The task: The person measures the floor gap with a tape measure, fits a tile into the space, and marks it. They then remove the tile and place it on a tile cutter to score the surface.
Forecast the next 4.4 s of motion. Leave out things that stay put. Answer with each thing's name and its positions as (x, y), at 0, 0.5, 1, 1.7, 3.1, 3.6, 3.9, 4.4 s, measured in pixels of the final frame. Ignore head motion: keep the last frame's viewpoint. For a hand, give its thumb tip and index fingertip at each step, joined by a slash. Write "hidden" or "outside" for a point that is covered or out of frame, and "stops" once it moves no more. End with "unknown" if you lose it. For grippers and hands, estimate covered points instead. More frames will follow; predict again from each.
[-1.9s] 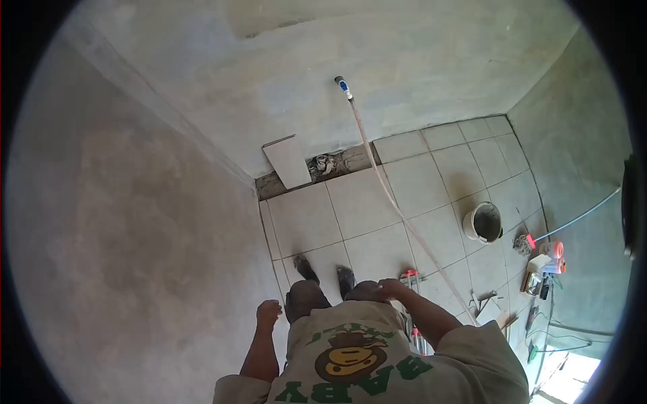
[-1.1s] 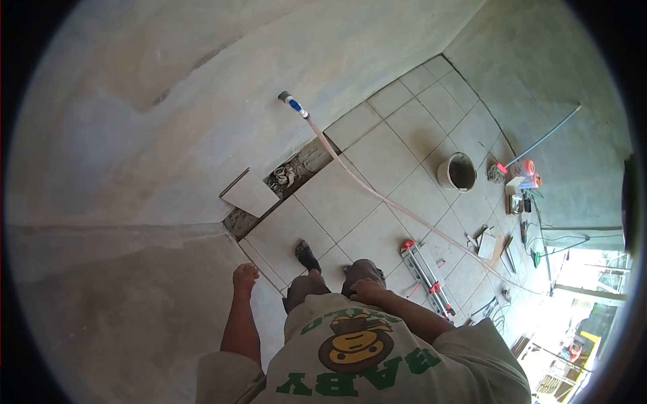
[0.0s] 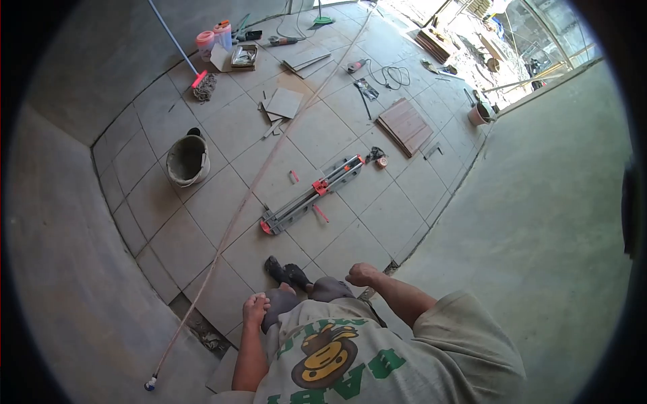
red tape measure: (381, 162) (381, 162) (381, 162) (383, 163) (294, 327) (202, 328) (203, 343) (162, 277)
left hand: (262, 296)/(264, 297) (237, 228)/(238, 235) (375, 203)/(372, 209) (375, 181)/(370, 190) (303, 382)/(306, 381) outside/(277, 403) (244, 398)/(249, 395) outside/(250, 402)
right hand: (350, 279)/(354, 278) (381, 255)/(382, 256) (394, 158)/(396, 158) (384, 165)/(387, 164) (307, 328)/(293, 325) (205, 333)/(202, 331) (208, 351)/(203, 346) (166, 293)/(164, 282)

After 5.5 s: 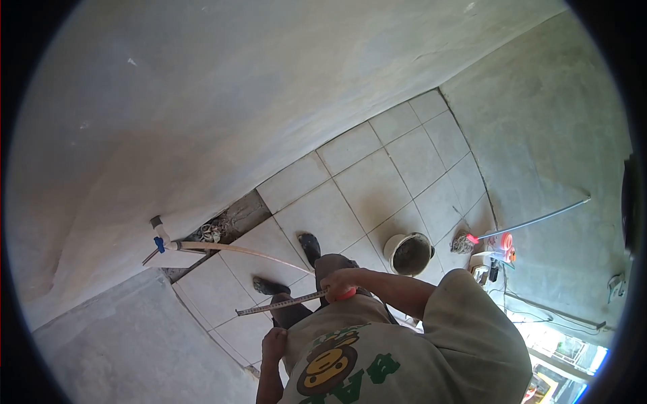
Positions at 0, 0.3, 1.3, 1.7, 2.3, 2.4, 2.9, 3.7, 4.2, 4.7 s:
red tape measure: (345, 293) (340, 293) (338, 214) (299, 205) (300, 211) (301, 210) (300, 215) (298, 183) (289, 190) (294, 198)
left hand: (286, 333)/(286, 332) (290, 322)/(289, 320) (274, 271)/(275, 275) (238, 239)/(238, 239) (251, 238)/(250, 237) (252, 238)/(250, 236) (249, 237)/(247, 237) (232, 222)/(230, 221) (228, 231)/(225, 230) (231, 241)/(231, 241)
right hand: (333, 303)/(328, 294) (330, 303)/(328, 295) (328, 217)/(331, 212) (294, 209)/(292, 205) (296, 217)/(293, 213) (297, 216)/(294, 213) (295, 221)/(292, 216) (298, 189)/(298, 185) (290, 195)/(291, 191) (295, 202)/(296, 199)

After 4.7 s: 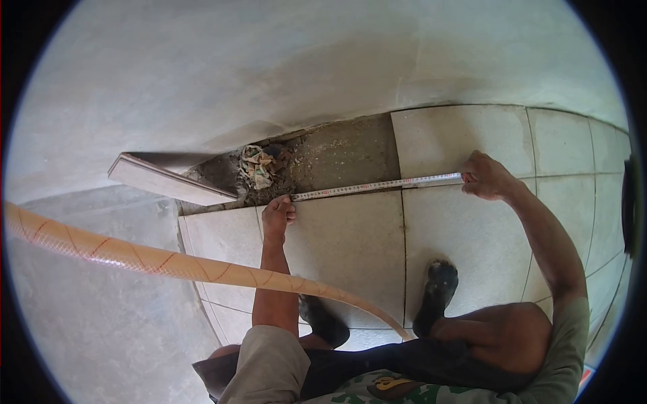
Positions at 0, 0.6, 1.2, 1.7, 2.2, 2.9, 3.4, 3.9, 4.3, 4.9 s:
red tape measure: (470, 177) (468, 183) (467, 185) (460, 185) stops
left hand: (288, 199)/(289, 197) (290, 199)/(293, 201) (289, 199)/(291, 202) (283, 201)/(285, 201) (283, 200)/(282, 200) (274, 168)/(278, 154) (264, 168)/(269, 155) (271, 169)/(269, 160) (268, 165)/(268, 161) (271, 171)/(271, 159)
right hand: (469, 190)/(472, 183) (467, 196)/(471, 188) (465, 197)/(468, 189) (459, 197)/(461, 189) stops

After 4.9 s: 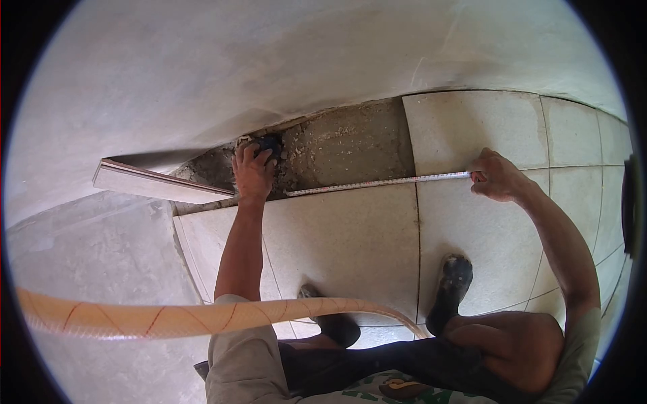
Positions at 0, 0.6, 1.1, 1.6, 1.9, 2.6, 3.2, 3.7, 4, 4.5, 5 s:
red tape measure: (478, 176) (479, 178) (478, 179) (478, 177) (478, 177) (478, 177) (483, 209) (511, 231) stops
beige rectangular tile: (159, 185) (159, 185) (159, 185) (159, 185) (159, 185) (159, 185) (159, 185) (159, 185) (153, 180) (149, 201) (134, 234)
left hand: (270, 164)/(269, 151) (283, 203)/(278, 191) (288, 196)/(283, 190) (287, 194)/(281, 190) (288, 194)/(283, 192) (288, 196)/(282, 191) (262, 197)/(260, 193) (128, 207)/(131, 212) (110, 188)/(120, 183) (108, 220)/(123, 211) (88, 251)/(104, 246)
right hand: (478, 188)/(481, 182) (478, 192)/(480, 182) (477, 190)/(479, 180) (476, 190)/(477, 181) (477, 189)/(478, 180) (475, 191)/(477, 182) (471, 211)/(475, 202) (501, 225)/(515, 193) (495, 220)/(512, 185) (476, 191)/(477, 147) (511, 182)/(519, 154)

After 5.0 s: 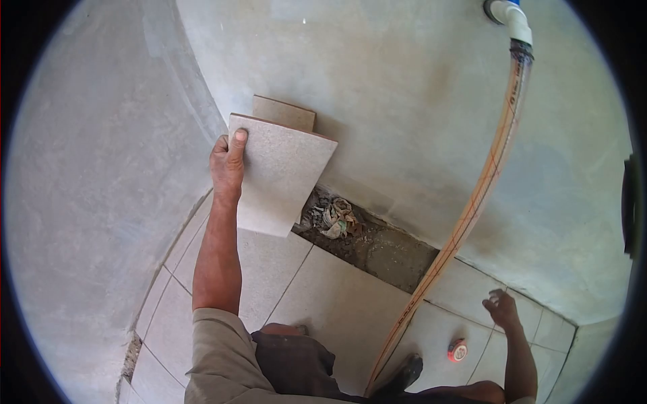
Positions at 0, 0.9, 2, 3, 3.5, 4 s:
beige rectangular tile: (277, 176) (334, 284) (394, 264) (384, 254) stops
left hand: (243, 129)/(242, 145) (358, 240)/(350, 226) (344, 241)/(345, 236) (331, 237)/(334, 228) (324, 235)/(325, 227) (325, 233)/(325, 230)
right hand: (484, 303)/(491, 295) (402, 276)/(399, 278) (450, 283)/(446, 288) (434, 275)/(437, 276) (429, 276)/(434, 275) (428, 274)/(433, 274)

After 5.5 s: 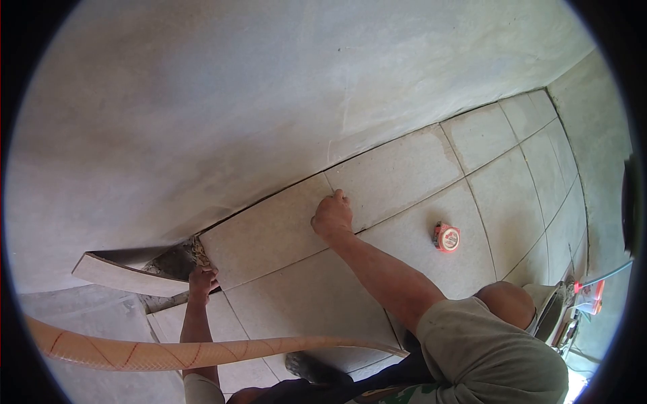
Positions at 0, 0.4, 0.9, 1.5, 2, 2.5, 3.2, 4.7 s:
beige rectangular tile: (270, 232) (270, 234) (272, 234) (257, 242) (256, 244) stops
beige rectangular tile: (128, 276) (128, 276) (128, 276) (128, 276) (128, 276) (128, 276) (125, 279) (144, 382)
left hand: (215, 271)/(214, 269) (214, 272)/(215, 269) (229, 278)/(213, 268) (231, 290)/(210, 277) (231, 289)/(211, 276) (221, 290)/(201, 280) (97, 287)/(105, 282) outside/(135, 388)
right hand: (319, 218)/(327, 210) (322, 215)/(329, 209) (331, 221)/(334, 207) (316, 257)/(315, 224) (316, 257)/(313, 223) (318, 254)/(316, 223) (350, 229)/(353, 201) (197, 371)/(172, 346)

